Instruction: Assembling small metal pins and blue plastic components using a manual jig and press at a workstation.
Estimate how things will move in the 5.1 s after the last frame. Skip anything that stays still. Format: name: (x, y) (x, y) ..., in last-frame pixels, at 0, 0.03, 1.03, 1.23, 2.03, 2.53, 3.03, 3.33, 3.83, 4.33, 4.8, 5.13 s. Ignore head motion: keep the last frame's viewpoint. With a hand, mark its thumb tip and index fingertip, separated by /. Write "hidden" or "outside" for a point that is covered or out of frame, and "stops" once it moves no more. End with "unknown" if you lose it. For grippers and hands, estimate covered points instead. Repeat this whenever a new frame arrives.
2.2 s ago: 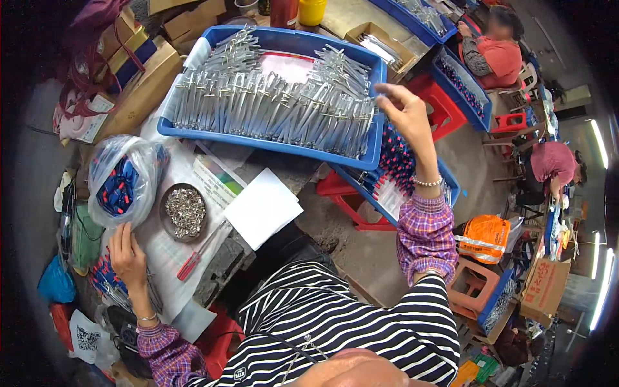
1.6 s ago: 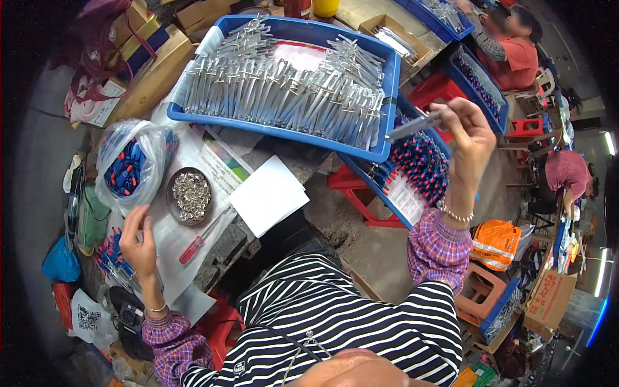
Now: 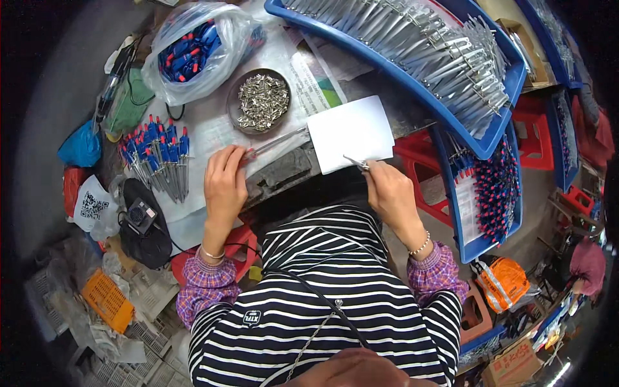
red-handled screwdriver: (261, 149) (261, 149) (289, 149) (265, 177) (236, 157) stops
silver metal compass legs: (363, 165) (361, 166) (350, 169) (350, 169) (345, 179) (274, 134) (250, 88) (256, 84) (305, 145) (317, 173) (313, 183) (313, 188)
blue plastic compass head with red tip: hidden hidden hidden hidden hidden hidden hidden hidden hidden (253, 138) (283, 163) (287, 170)
left hand: (239, 169)/(242, 150) (239, 170)/(243, 150) (327, 158)/(329, 147) (334, 168)/(331, 157) (225, 158)/(229, 144) (184, 104)/(187, 91) (184, 87)/(189, 73) (182, 81)/(191, 71) (178, 85)/(188, 74) (236, 131)/(242, 121) (268, 149)/(279, 144) (276, 160)/(285, 152)
right hand: (370, 174)/(369, 165) (369, 175)/(369, 166) (358, 182)/(359, 175) (357, 181)/(358, 176) (343, 184)/(338, 181) (276, 140)/(270, 126) (256, 94)/(253, 84) (264, 87)/(264, 80) (297, 150)/(304, 157) (313, 180)/(316, 189) (310, 188)/(312, 196) (310, 191)/(314, 201)

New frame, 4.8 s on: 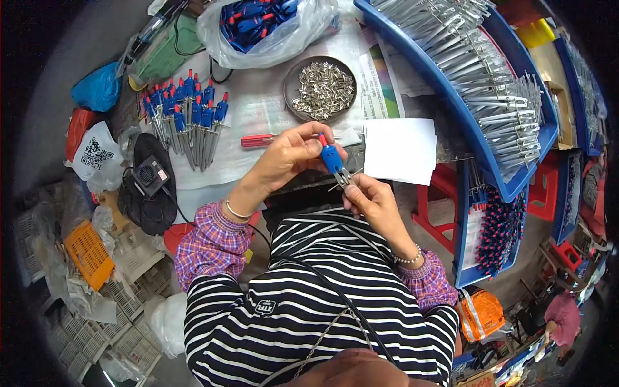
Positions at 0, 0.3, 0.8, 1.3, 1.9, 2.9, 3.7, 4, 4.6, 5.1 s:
silver metal compass legs: (347, 183) (346, 188) (342, 190) (338, 197) (335, 205) (336, 203) (337, 198) (336, 200) (337, 200) (337, 193)
blue plastic compass head with red tip: (331, 158) (332, 166) (326, 172) (321, 183) (321, 193) (323, 191) (321, 188) stops
left hand: (320, 140)/(329, 137) (324, 153)/(332, 147) (317, 180)/(327, 161) (316, 192)/(324, 174) (310, 200)/(320, 186) (316, 199)/(325, 183) (311, 195)/(322, 178) stops
right hand: (347, 188)/(345, 196) (344, 191)/(345, 201) (343, 194)/(342, 202) (338, 200)/(338, 211) (335, 207)/(335, 218) (337, 206)/(338, 215) (337, 203)/(338, 211) (336, 204)/(338, 211) (335, 206)/(337, 210) (338, 203)/(339, 184)

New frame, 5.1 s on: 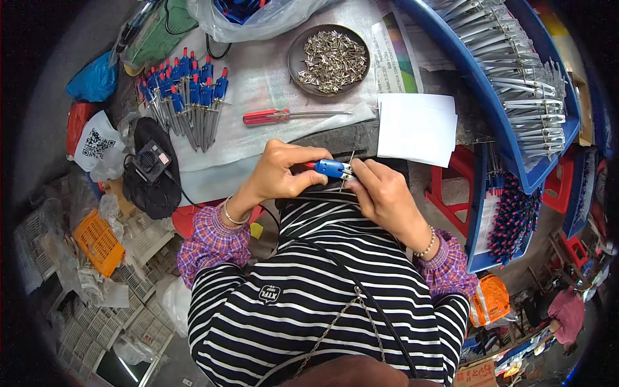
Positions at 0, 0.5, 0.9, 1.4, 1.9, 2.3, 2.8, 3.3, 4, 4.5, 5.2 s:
silver metal compass legs: (349, 173) (349, 175) (348, 177) (349, 179) (349, 180) (350, 181) (362, 182) (362, 172) (356, 174) stops
blue plastic compass head with red tip: (329, 168) (328, 168) (328, 171) (328, 173) (330, 174) (329, 174) (343, 162) (346, 151) stops
left hand: (322, 179)/(328, 158) (320, 178)/(327, 158) (320, 180)/(327, 160) (320, 182)/(329, 162) (322, 182)/(332, 164) (318, 181)/(331, 159) (300, 107)/(309, 100) (316, 135)/(321, 127) (333, 161)/(331, 151) (332, 159)/(327, 152) (289, 98)/(290, 84)
right hand: (350, 183)/(352, 164) (348, 187)/(351, 167) (348, 189)/(351, 169) (348, 190)/(351, 172) (348, 191)/(351, 174) (349, 191)/(352, 175) (352, 188)/(356, 182) (356, 176)/(353, 174) (355, 178)/(349, 170) stops

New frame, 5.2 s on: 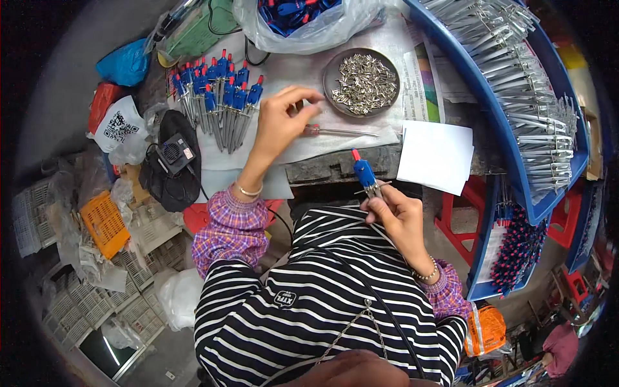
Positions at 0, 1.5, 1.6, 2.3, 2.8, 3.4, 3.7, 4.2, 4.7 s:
red-handled screwdriver: (318, 130) (318, 130) (318, 130) (318, 130) (318, 130) (303, 130) (381, 148) (421, 172) (397, 173)
silver metal compass legs: (375, 196) (372, 194) (372, 195) (368, 195) (367, 186) (405, 183) (403, 183) (397, 181) (395, 183)
blue plastic compass head with red tip: (364, 172) (367, 173) (367, 173) (361, 173) (363, 168) (407, 164) (404, 163) (401, 166) (398, 170)
left hand: (319, 114)/(322, 100) (359, 176)/(363, 168) (359, 176)/(362, 168) (360, 178)/(364, 154) (348, 164)/(359, 138) (278, 135)/(287, 124) (377, 157)/(385, 151) (415, 176)/(426, 176) (403, 177)/(419, 172)
right hand: (373, 200)/(367, 189) (375, 200)/(367, 194) (374, 200)/(366, 194) (372, 203)/(365, 191) (380, 199)/(372, 203) (412, 192)/(404, 191) (408, 189)/(401, 191) (402, 189)/(396, 189) (402, 190)/(394, 188)

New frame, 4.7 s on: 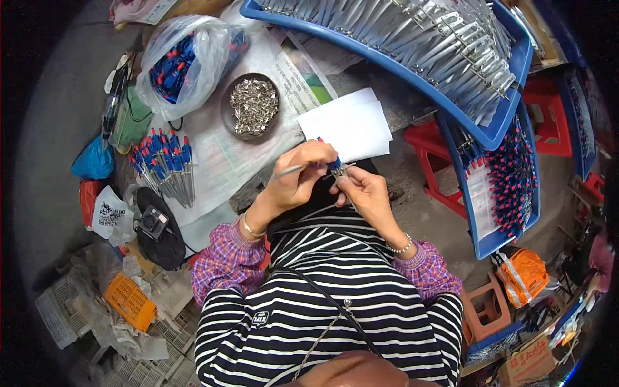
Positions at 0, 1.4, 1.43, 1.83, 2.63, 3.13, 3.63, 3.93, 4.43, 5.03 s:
red-handled screwdriver: (296, 169) (235, 167) stops
silver metal compass legs: (340, 174) (219, 174) (212, 176) (190, 180) (193, 182) hidden hidden hidden hidden hidden
blue plastic compass head with red tip: (334, 162) (196, 158) (186, 155) stops
clear plastic bag of blue parts: (181, 68) (181, 68) (181, 68) (181, 68) (183, 65) (195, 48) (206, 39) (183, 45) (198, 48) (196, 45)
left hand: (321, 168)/(328, 157) (205, 170)/(202, 149) (197, 168)/(195, 148) (180, 154)/(178, 139) (164, 90)/(151, 75) (155, 54)/(158, 47) (167, 46)/(168, 38) (168, 69)/(155, 58) (187, 97)/(186, 88) (184, 74)/(166, 47)
right hand: (339, 179)/(333, 180) (297, 203)/(284, 167) (298, 204)/(285, 170) (301, 205)/(290, 186) (211, 54)/(204, 44) (222, 14)/(222, 1) (244, 3)/outside (228, 26)/(204, 26) (260, 57)/(245, 54) (257, 63)/(241, 59)

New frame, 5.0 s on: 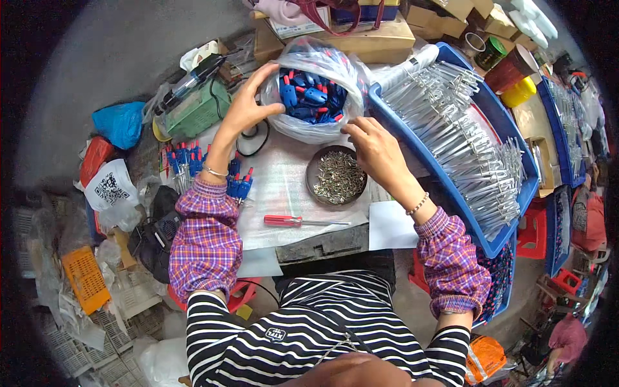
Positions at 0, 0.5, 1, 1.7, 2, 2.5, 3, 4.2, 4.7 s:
silver metal compass legs: hidden hidden (506, 228) (497, 224) (512, 235) (501, 270) (435, 271) (400, 253) (390, 246)
left hand: (282, 107)/(277, 68) (272, 115)/(265, 79) (255, 124)/(256, 98) (271, 138)/(276, 119) (466, 341)/(476, 326) outside outside (373, 249)/(380, 234) (302, 234)/(312, 220)
right hand: (356, 141)/(347, 131) (367, 143)/(351, 126) (516, 218)/(520, 206) (508, 220)/(512, 213) (531, 237)/(534, 230) (524, 273)/(528, 266) (462, 261)/(464, 252) (393, 261)/(386, 261) (396, 260)/(398, 254)

